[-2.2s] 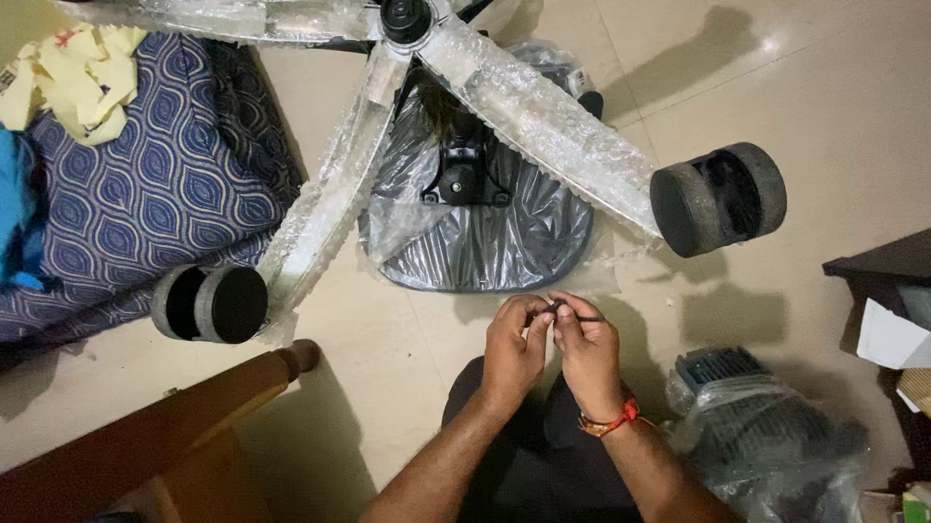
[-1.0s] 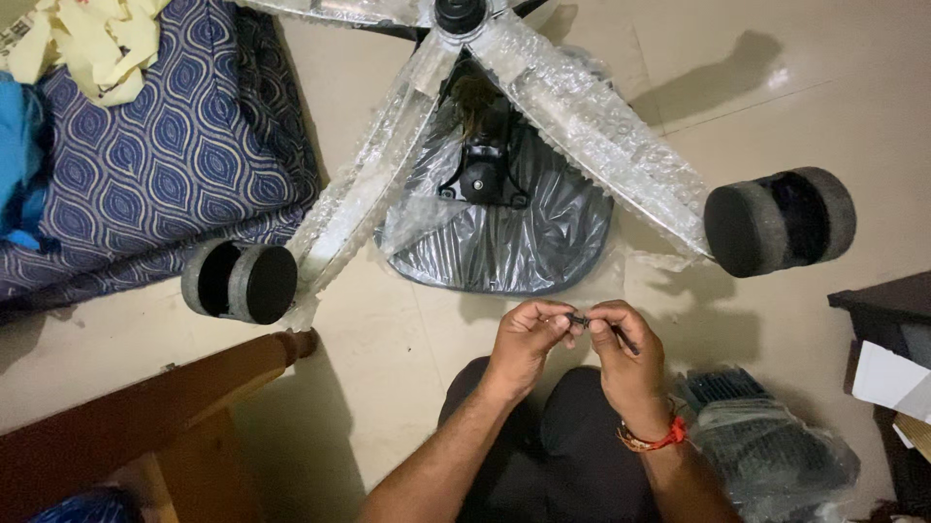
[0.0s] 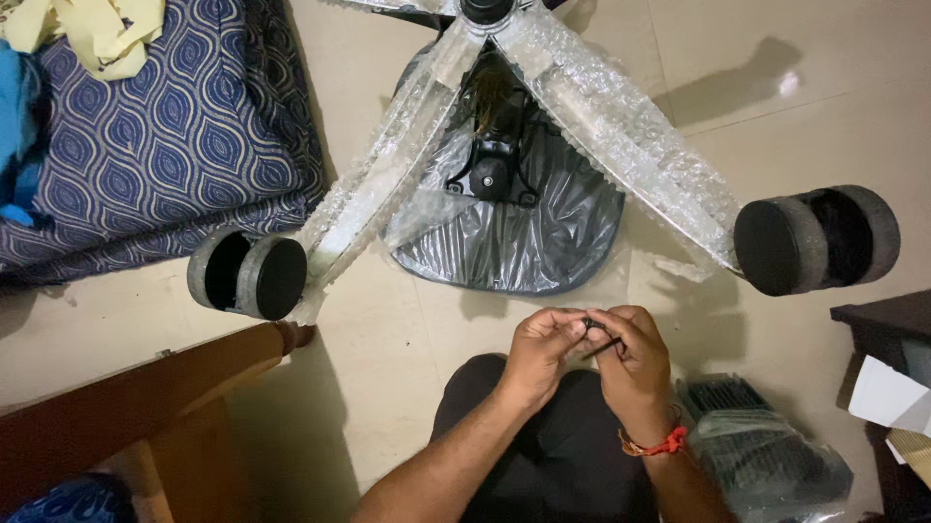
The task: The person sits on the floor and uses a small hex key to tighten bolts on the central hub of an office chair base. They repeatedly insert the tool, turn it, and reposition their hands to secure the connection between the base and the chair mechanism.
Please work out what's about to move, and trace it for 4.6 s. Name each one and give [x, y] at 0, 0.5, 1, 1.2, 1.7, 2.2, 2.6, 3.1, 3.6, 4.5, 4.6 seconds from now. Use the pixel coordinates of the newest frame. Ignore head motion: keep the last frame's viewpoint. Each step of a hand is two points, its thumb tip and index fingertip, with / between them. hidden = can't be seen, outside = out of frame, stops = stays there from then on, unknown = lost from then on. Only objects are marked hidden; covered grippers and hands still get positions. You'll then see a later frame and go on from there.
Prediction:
black hex key: [605, 346] [611, 347] [600, 333] [594, 322] [596, 308] [586, 318] [588, 324] [584, 322] [616, 312] [619, 318] [616, 320]
small black bolt: [589, 323] [587, 317] [569, 307] [562, 300] [554, 288] [557, 287] [562, 293] [563, 291] [563, 290] [570, 293] [573, 295]
left hand: [577, 323]/[585, 320] [572, 318]/[574, 315] [562, 310]/[569, 302] [555, 301]/[564, 298] [544, 292]/[553, 287] [554, 295]/[558, 288] [549, 294]/[555, 291] [549, 287]/[555, 290] [548, 284]/[553, 285] [560, 295]/[566, 290] [562, 296]/[567, 291]
right hand: [594, 333]/[590, 309] [585, 323]/[590, 309] [569, 313]/[569, 299] [563, 305]/[562, 291] [559, 292]/[558, 281] [561, 292]/[564, 277] [559, 299]/[562, 275] [567, 297]/[569, 279] [577, 298]/[580, 296] [580, 300]/[593, 307] [575, 301]/[590, 308]

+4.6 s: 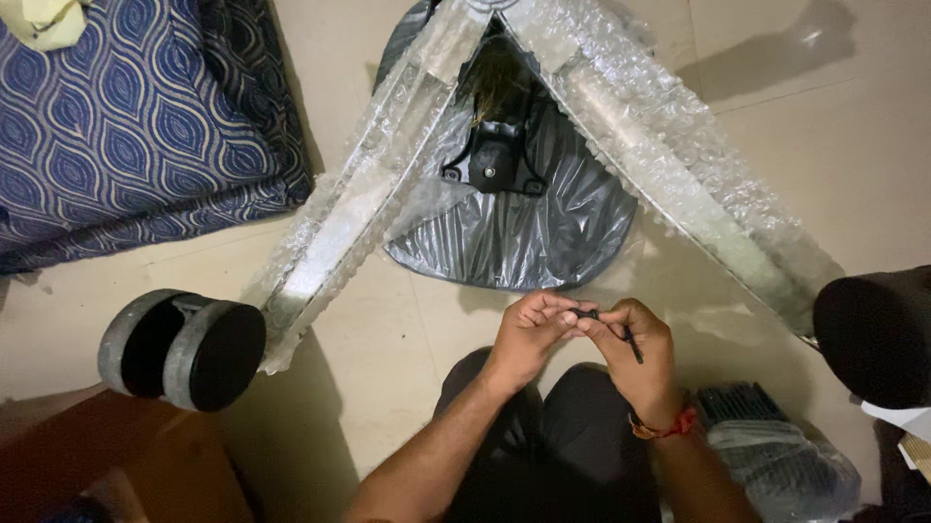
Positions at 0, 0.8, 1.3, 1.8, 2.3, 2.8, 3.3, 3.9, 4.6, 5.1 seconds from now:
black hex key: [631, 343] [632, 347] [628, 366] [630, 363] [605, 329] [617, 335] [630, 332] hidden hidden hidden
small black bolt: [583, 312] [588, 307] [596, 308] [598, 309] [572, 280] hidden hidden hidden hidden hidden
left hand: [571, 313]/[577, 307] [575, 308]/[582, 303] [579, 306]/[585, 304] [581, 308]/[593, 310] [563, 291]/[563, 281] [544, 191]/[539, 183] [534, 189]/[536, 177] [542, 184]/[539, 176] [531, 186]/[531, 178] [535, 192]/[536, 188]
right hand: [586, 319]/[603, 328] [598, 313]/[602, 309] [599, 316]/[609, 296] [599, 318]/[604, 294] [572, 304]/[583, 273] [598, 321]/[598, 305] [610, 316]/[609, 303] [600, 295]/[603, 286] [564, 175]/[567, 175] [541, 179]/[548, 183]

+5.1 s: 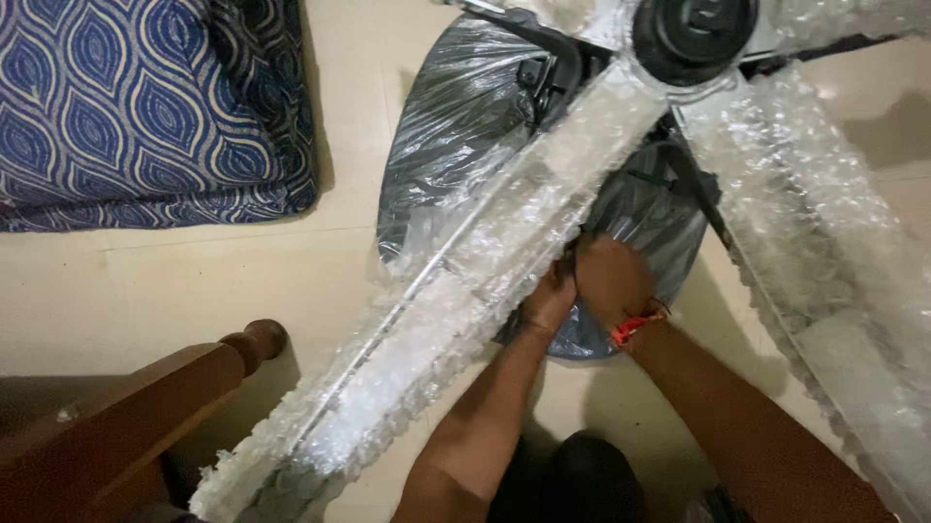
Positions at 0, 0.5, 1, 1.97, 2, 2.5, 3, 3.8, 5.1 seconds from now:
left hand: [568, 257]/[567, 249] [571, 253]/[566, 244] [566, 260]/[556, 253] [583, 256]/[586, 245] [583, 256]/[587, 244] [586, 261]/[592, 243] [584, 259]/[588, 248] [585, 257]/[583, 234] [577, 267]/[587, 239]
right hand: [583, 253]/[589, 256] [571, 261]/[576, 255] [575, 259]/[577, 252] [636, 270]/[630, 260] [637, 272]/[631, 261] [643, 269]/[627, 259] [642, 261]/[626, 247] [622, 252]/[621, 248] [627, 248]/[627, 231]

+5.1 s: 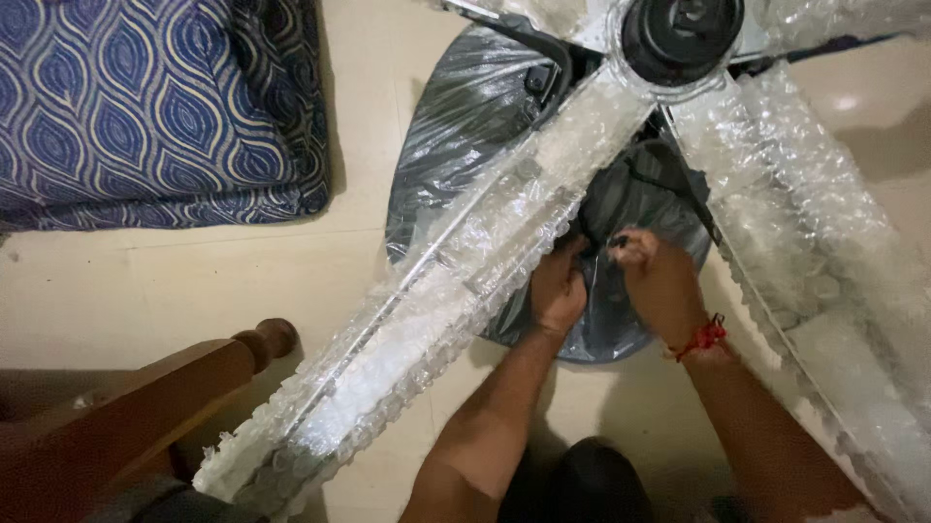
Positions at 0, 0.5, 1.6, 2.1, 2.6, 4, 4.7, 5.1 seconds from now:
black hex key: [618, 243] [600, 256] [584, 252] [585, 247] [587, 247] [586, 256] hidden hidden
left hand: [570, 267]/[581, 240] [577, 272]/[581, 241] [578, 266]/[570, 243] [580, 274]/[575, 246] [583, 269]/[575, 238] [514, 382]/[510, 351] [593, 305]/[534, 256] [596, 301]/[537, 254]
right hand: [618, 248]/[619, 232] [604, 260]/[602, 249] [581, 257]/[596, 252] [583, 255]/[603, 261] [587, 249]/[584, 243] [587, 267]/[580, 249] [587, 246]/[583, 235] [585, 258]/[597, 252]

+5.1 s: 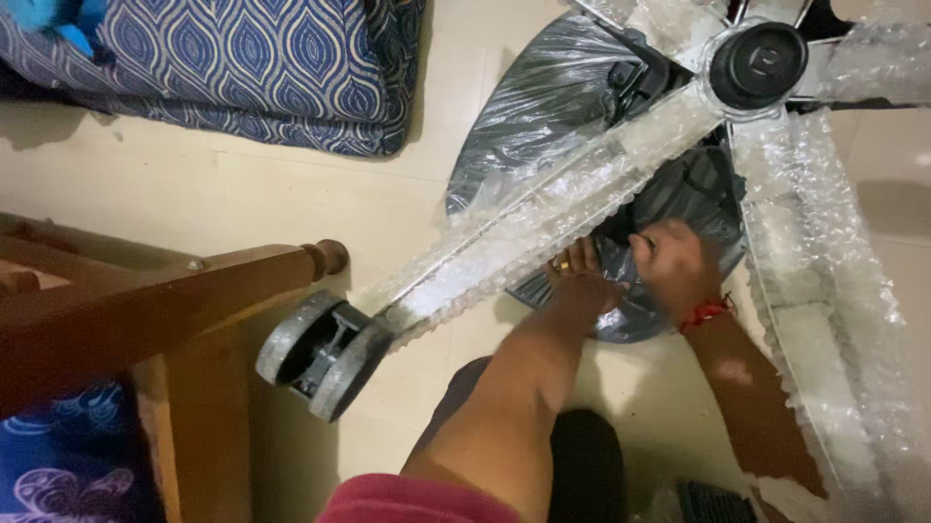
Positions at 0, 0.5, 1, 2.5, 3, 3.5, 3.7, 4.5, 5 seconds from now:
right hand: [634, 236]/[644, 234] [631, 245]/[623, 240] [628, 222]/[641, 234] [618, 237]/[619, 235] [617, 256]/[627, 237] [612, 236]/[631, 250] [617, 244]/[619, 231] [629, 238]/[636, 243] [633, 253]/[629, 239]

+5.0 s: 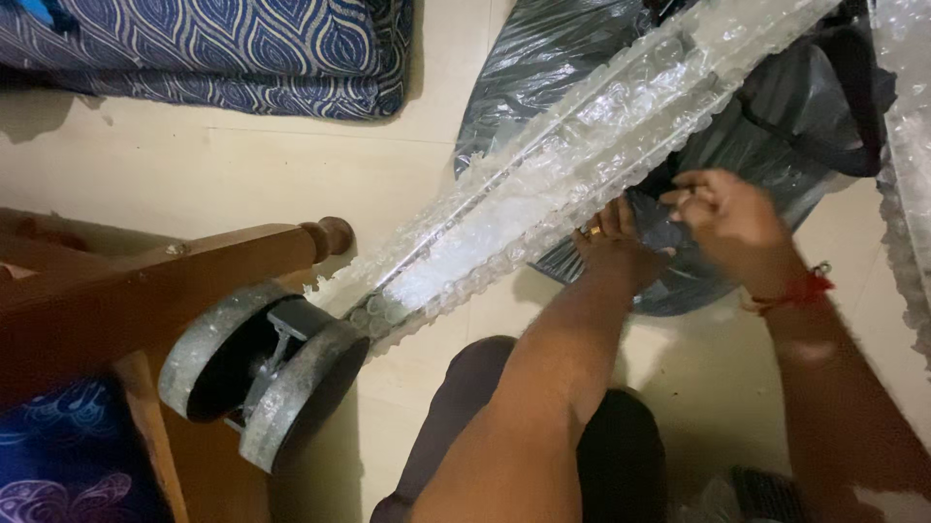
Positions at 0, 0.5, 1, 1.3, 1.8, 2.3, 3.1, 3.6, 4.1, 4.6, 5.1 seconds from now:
black hex key: [684, 190] [676, 191] [670, 192] hidden hidden hidden [645, 217] hidden hidden hidden hidden
left hand: [674, 254]/[620, 194] [674, 257]/[617, 196] [672, 254]/[618, 199] [675, 252]/[623, 206] [676, 255]/[635, 217] [678, 254]/[634, 215] [679, 257]/[631, 215] [677, 260]/[626, 212] [675, 254]/[624, 203] [676, 252]/[627, 204] [670, 252]/[624, 213]
right hand: [687, 204]/[680, 189] [711, 211]/[718, 205] [677, 207]/[678, 196] [690, 211]/[694, 207] [689, 207]/[694, 208] [674, 223]/[678, 219] [670, 194]/[668, 193] [695, 191]/[694, 184] [692, 191]/[690, 189] [698, 198]/[695, 192] [698, 197]/[704, 197]

